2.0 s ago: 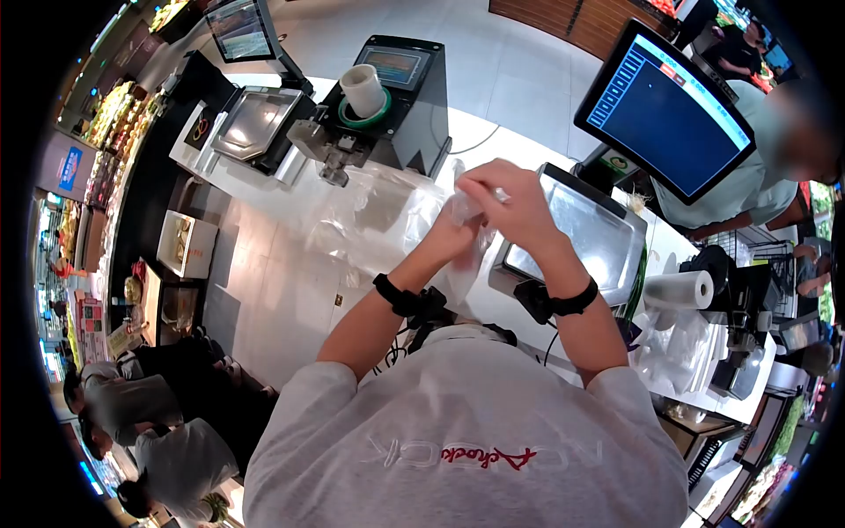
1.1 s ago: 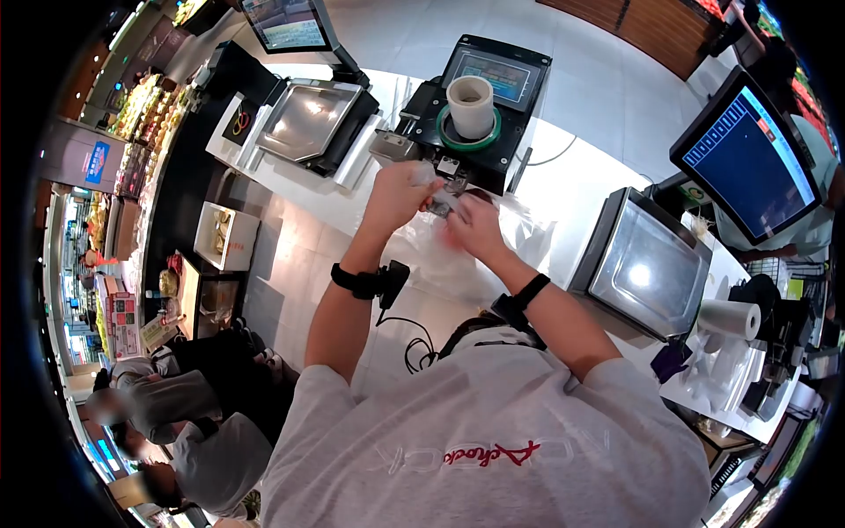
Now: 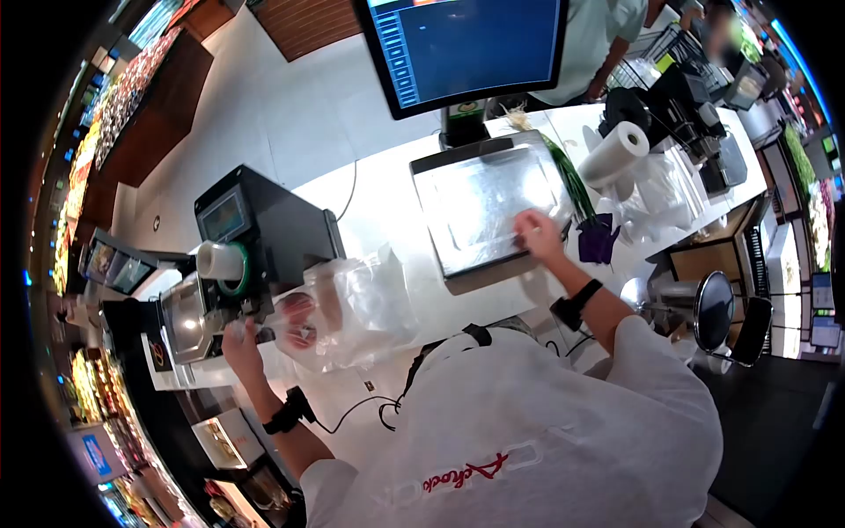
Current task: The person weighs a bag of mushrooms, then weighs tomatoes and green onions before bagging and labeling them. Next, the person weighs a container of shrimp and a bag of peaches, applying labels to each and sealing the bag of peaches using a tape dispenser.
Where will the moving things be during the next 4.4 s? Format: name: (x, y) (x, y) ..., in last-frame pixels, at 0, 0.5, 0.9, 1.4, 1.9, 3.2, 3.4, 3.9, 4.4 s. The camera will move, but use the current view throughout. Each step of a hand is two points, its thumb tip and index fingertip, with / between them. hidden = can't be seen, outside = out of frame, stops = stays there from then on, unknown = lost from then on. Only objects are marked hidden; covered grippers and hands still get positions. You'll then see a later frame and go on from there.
clear bag of tomatoes: (300, 322) (333, 311) (434, 261) (594, 160) (601, 144) (563, 159) stops
bunch of green onions: (568, 172) (555, 153) (551, 155) (612, 195) (653, 273) (490, 182) (505, 184) stops
left hand: (249, 319)/(245, 333) (277, 311)/(275, 328) (370, 246)/(364, 276) (612, 104)/(599, 107) (609, 105)/(607, 105) (389, 364)/(390, 358) (379, 350)/(380, 347) (353, 336)/(352, 336) (340, 357)/(322, 351)
right hand: (518, 222)/(514, 223) (552, 163)/(565, 155) (553, 162)/(561, 156) (618, 205)/(628, 194) (658, 284)/(669, 272) (506, 189)/(504, 166) (523, 173)/(525, 150) (465, 108)/(474, 95) (416, 85)/(427, 72)

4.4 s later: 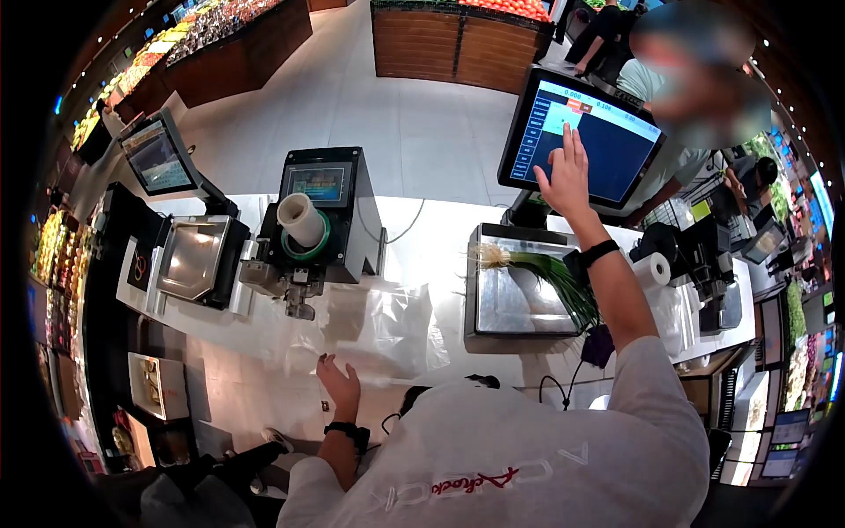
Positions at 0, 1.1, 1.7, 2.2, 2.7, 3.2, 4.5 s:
clear plastic wrapping sheet: hidden (387, 333) (412, 341) (537, 365) (565, 334) (547, 283) (544, 270)
left hand: (348, 365)/(333, 353) (360, 342)/(361, 333) (382, 310)/(397, 314) (531, 364)/(536, 329) (527, 302)/(522, 302) (508, 238)/(507, 229) (528, 272)/(527, 262)
right hand: (541, 167)/(554, 162) (461, 335)/(462, 325) (462, 331)/(458, 319) (539, 339)/(536, 340) (603, 313)/(603, 314) (585, 270)/(588, 268) (551, 278)/(554, 266)

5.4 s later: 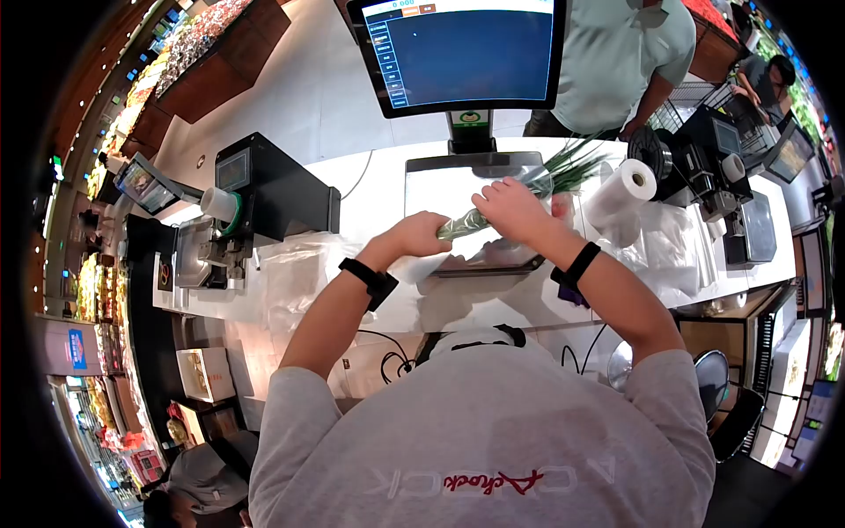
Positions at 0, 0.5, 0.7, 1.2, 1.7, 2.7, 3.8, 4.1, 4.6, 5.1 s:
bunch of green onions: (495, 209) (500, 209) (509, 197) (518, 186) (482, 160) (523, 190) (540, 200) (539, 200) (533, 200) (540, 211)
clear plastic wrapping sheet: (478, 218) (487, 214) (496, 201) (505, 195) (480, 174) (517, 199) (533, 205) (532, 204) (525, 206) (531, 216)
white price label: hidden hidden hidden hidden (602, 253) (539, 255) (518, 234) stops
left hand: (445, 245)/(440, 235) (454, 238)/(450, 225) (453, 226)/(449, 214) (466, 240)/(457, 233) (463, 257)/(457, 265) (466, 266)/(458, 263) (481, 271)/(470, 265) (481, 272)/(469, 268) (476, 274)/(467, 270) (485, 283)/(480, 287)
right hand: (493, 213)/(484, 205) (517, 212)/(509, 196) (535, 210)/(529, 192) (547, 175)/(534, 166) (588, 242)/(588, 234) (549, 253)/(549, 254) (524, 231)/(532, 239) (523, 231)/(532, 238) (520, 234)/(532, 243) (520, 238)/(534, 245)

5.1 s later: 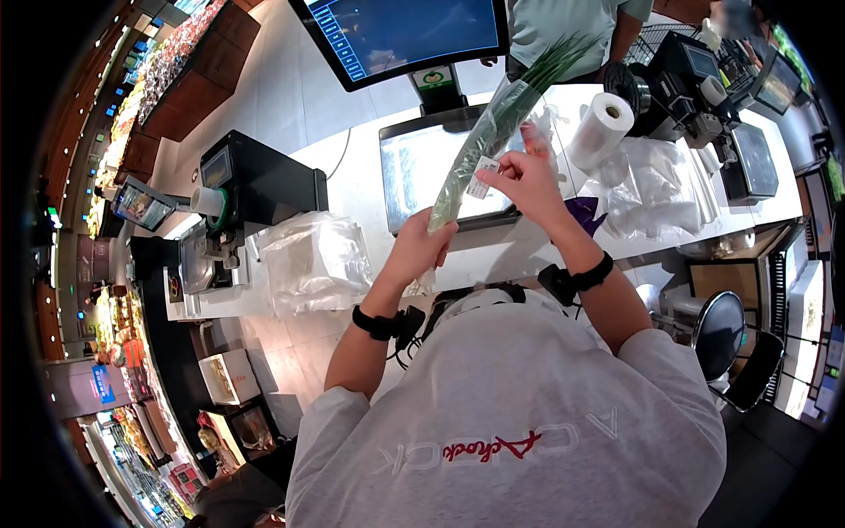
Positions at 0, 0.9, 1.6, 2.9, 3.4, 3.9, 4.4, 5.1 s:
bunch of green onions: (485, 140) (492, 134) (536, 152) (571, 153) outside hidden hidden hidden
clear plastic wrapping sheet: (479, 148) (492, 130) (523, 165) (566, 140) outside hidden hidden hidden
white price label: (482, 177) (482, 173) (532, 157) hidden hidden hidden hidden hidden
left hand: (454, 226)/(450, 232) (471, 238)/(469, 248) (478, 231)/(466, 230) (375, 277)/(383, 274) (368, 288)/(371, 278) (307, 301)/(319, 317) (296, 300)/(304, 306) (310, 247)/(332, 231)
right hand: (482, 176)/(499, 182) (478, 166)/(463, 151) (531, 136)/(533, 128) (563, 149)/(553, 147) (527, 202)/(524, 205) (434, 225)/(446, 237) (408, 244)/(423, 262) (329, 266)/(310, 241)

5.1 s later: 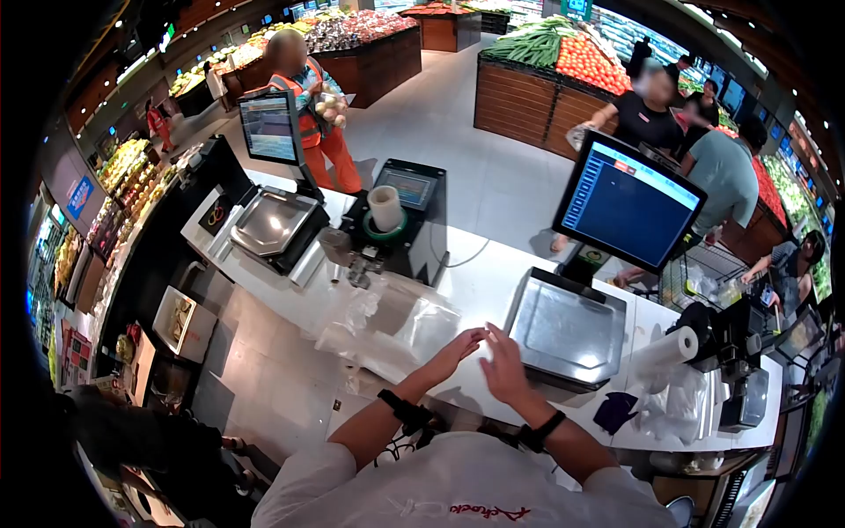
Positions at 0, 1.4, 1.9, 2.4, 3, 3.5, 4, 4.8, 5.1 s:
clear container of shrimp: (580, 136) (488, 284) (486, 283) (512, 262) (579, 321) stops
left hand: (465, 331)/(483, 329) (467, 291)/(459, 296) (460, 294)/(457, 297) (480, 274)/(478, 278) (555, 320)/(549, 323) (493, 352)/(490, 354) (443, 385)/(441, 386) (444, 367)/(443, 367) (466, 354)/(465, 356)
right hand: (481, 361)/(485, 332) (592, 354)/(596, 341) (583, 351)/(589, 338) (596, 367)/(604, 353) (612, 387)/(621, 373) (626, 294)/(632, 285) (595, 220)/(606, 216) (632, 237)/(643, 236) (661, 347)/(667, 342)

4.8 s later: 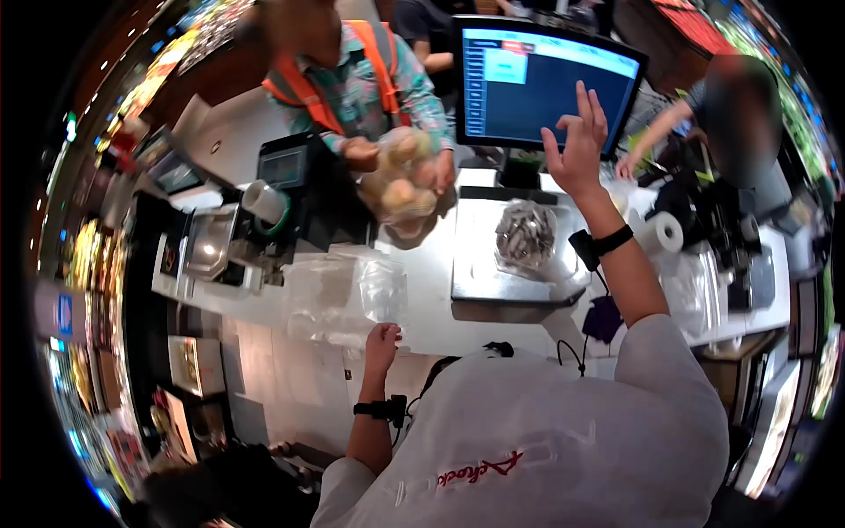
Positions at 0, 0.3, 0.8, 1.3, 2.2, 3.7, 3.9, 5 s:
clear container of shrimp: (526, 236) (526, 236) (526, 236) (526, 236) (528, 234) (605, 182) (603, 181) hidden
white price label: hidden hidden (582, 305) (593, 321) (536, 232) hidden hidden hidden
left hand: (393, 327)/(395, 327) (411, 307)/(412, 308) (426, 304)/(427, 307) (425, 299)/(425, 301) (533, 259)/(534, 228) (467, 316)/(465, 309) (442, 345)/(440, 338) (416, 325)/(418, 321)
right hand: (546, 131)/(561, 126) (628, 256)/(635, 248) (580, 309)/(582, 305) (602, 314)/(597, 317) (554, 233)/(557, 241) (629, 189)/(627, 187) (626, 185)/(623, 182) (564, 213)/(556, 213)

